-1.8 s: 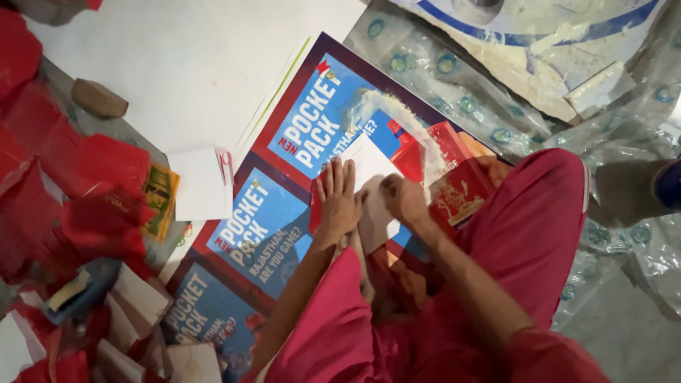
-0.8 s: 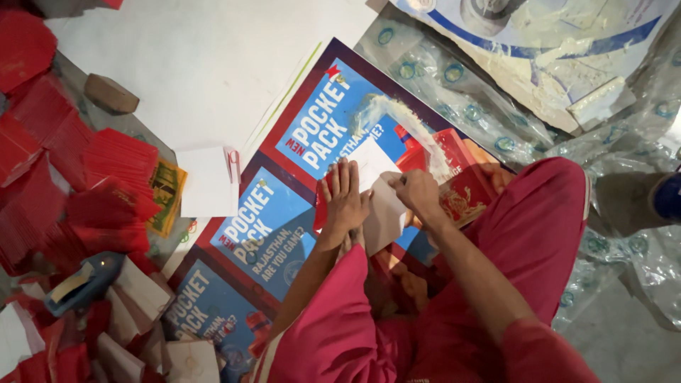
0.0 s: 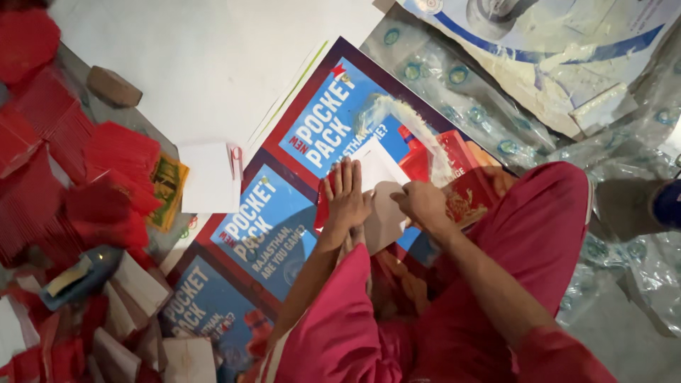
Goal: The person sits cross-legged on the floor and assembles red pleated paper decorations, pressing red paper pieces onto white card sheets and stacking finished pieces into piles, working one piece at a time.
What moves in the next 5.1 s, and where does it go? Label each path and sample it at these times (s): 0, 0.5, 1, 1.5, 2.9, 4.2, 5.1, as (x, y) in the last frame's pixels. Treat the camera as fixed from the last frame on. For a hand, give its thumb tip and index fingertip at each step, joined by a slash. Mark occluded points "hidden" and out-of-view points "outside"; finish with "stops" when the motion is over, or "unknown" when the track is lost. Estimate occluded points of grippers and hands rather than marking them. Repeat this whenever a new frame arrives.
stack of white cards with red flaps: (375, 191) (374, 191) (365, 190) (361, 192) (361, 190) (368, 191) (367, 192)
left hand: (372, 194)/(355, 163) (368, 194)/(355, 162) (335, 181)/(325, 173) (333, 186)/(329, 181) (333, 182)/(321, 181) (362, 204)/(332, 179) (369, 206)/(330, 177)
right hand: (394, 196)/(406, 197) (394, 183)/(404, 179) (372, 200)/(386, 155) (372, 200)/(384, 156) (372, 201)/(368, 158) (383, 193)/(381, 189) (387, 211)/(395, 206)

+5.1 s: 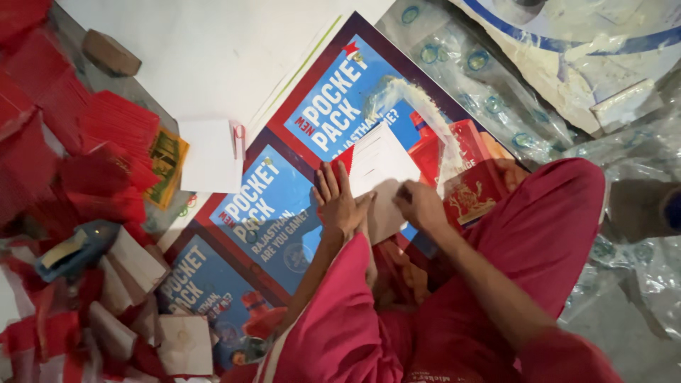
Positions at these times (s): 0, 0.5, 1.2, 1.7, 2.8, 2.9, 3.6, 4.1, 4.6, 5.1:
left hand: (374, 193)/(336, 162) (328, 215)/(309, 216) (331, 215)/(321, 221) (381, 191)/(367, 157) stops
right hand: (393, 199)/(401, 196) (387, 215)/(375, 184) (386, 216)/(374, 185) (411, 208)/(409, 205) (399, 216)/(409, 217) (400, 216)/(409, 217) (395, 217)/(401, 215) (394, 214)/(400, 213) (407, 179)/(416, 172) (409, 163)/(413, 155)

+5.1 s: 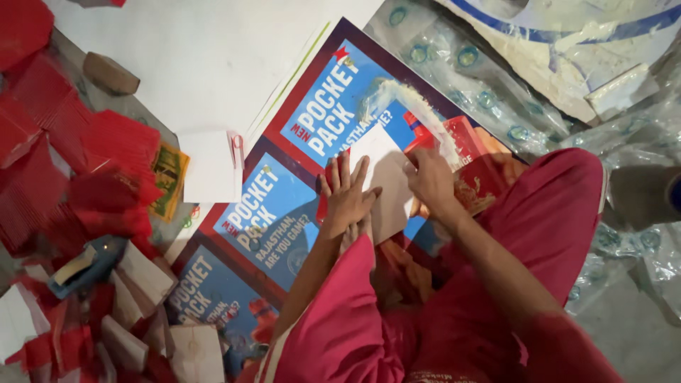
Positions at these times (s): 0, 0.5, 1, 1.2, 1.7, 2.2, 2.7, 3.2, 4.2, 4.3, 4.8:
stack of white cards with red flaps: (376, 181) (374, 180) (377, 182) (384, 178) (401, 163) (402, 160) (402, 161) (402, 161) (400, 162) (399, 161) (396, 156)
left hand: (381, 192)/(365, 159) (377, 192)/(366, 159) (368, 203)/(366, 159) (377, 194)/(375, 152) (399, 177)/(393, 134) (398, 175)/(393, 132) (397, 177)/(394, 133) (397, 175)/(393, 133) (397, 176)/(392, 133) (395, 177)/(390, 135) (382, 181)/(387, 136)
right hand: (406, 162)/(410, 154) (400, 173)/(406, 162) (396, 187)/(403, 180) (407, 181)/(411, 181) (427, 159)/(435, 166) (426, 154)/(432, 160) (425, 154)/(433, 157) (425, 153)/(433, 155) (428, 191)/(429, 189) (425, 215)/(423, 216) (398, 161)/(396, 150)

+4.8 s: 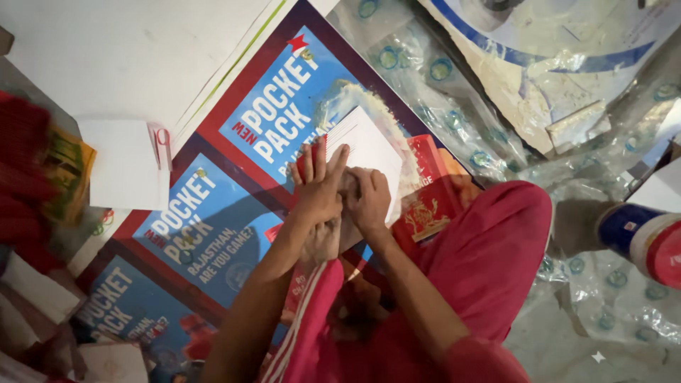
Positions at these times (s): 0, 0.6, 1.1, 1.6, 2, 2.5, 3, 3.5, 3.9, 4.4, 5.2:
small glue spreader card: (578, 127) (578, 127) (578, 127) (578, 127) (578, 127) (578, 127) (578, 127) (578, 127) (578, 127) (572, 126) (563, 61)
left hand: (335, 195)/(344, 148) (356, 183)/(334, 150) (356, 183)/(334, 151) (354, 184)/(333, 152) (355, 184)/(334, 151) (354, 185)/(334, 151) (343, 185)/(331, 154) (325, 181)/(308, 151) (367, 208)/(349, 163) stops
right hand: (354, 180)/(352, 169) (384, 165)/(385, 155) (368, 186)/(385, 172) (380, 177)/(393, 156) (388, 167)/(402, 153) (383, 168)/(400, 168) (348, 182)/(361, 154) (345, 180)/(360, 150) (444, 186)/(445, 165) (548, 153)/(588, 134) (582, 52)/(581, 60)

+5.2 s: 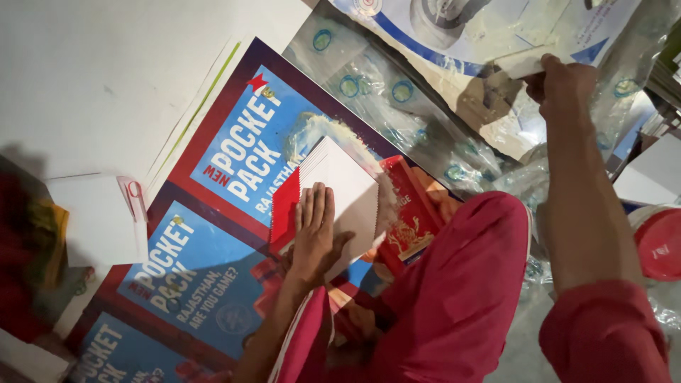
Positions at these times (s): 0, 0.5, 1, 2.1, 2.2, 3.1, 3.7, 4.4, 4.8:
small glue spreader card: (526, 64) (539, 80) (533, 75) (535, 64) (552, 47) (367, 207) (342, 200) (349, 207) (352, 190)
left hand: (354, 232)/(326, 190) (351, 232)/(326, 190) (354, 229)/(326, 189) (352, 230)/(326, 190) (350, 231)/(327, 189) (362, 231)/(312, 182) (361, 232)/(304, 179) stops
right hand: (542, 55)/(543, 62) (557, 71)/(553, 84) (552, 60)/(560, 71) (556, 45)/(558, 63) (555, 50)/(567, 53) (376, 184)/(387, 182) (357, 188)/(375, 183) (362, 188)/(379, 182) (361, 174)/(377, 164)

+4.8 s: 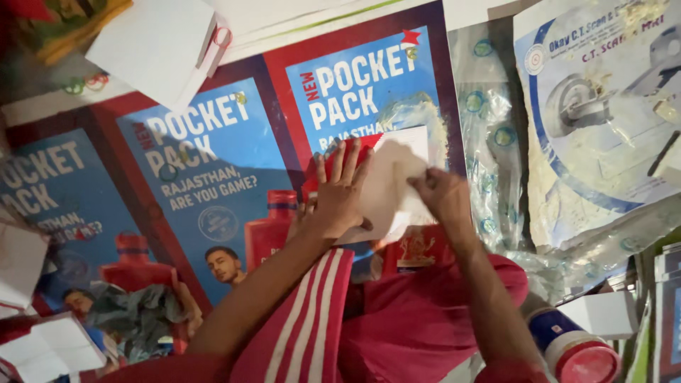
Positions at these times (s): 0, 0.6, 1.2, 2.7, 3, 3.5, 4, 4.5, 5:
small glue spreader card: (413, 189) (418, 198) (438, 153) (420, 164) (431, 171) (407, 197) (431, 195) (420, 214) (412, 188)
right hand: (410, 179)/(425, 180) (414, 191)/(427, 195) (439, 151)/(452, 160) (424, 156)/(439, 152) (429, 166)/(439, 168) (401, 193)/(416, 198) (430, 189)/(441, 198) (427, 215)/(437, 225) (414, 186)/(429, 195)

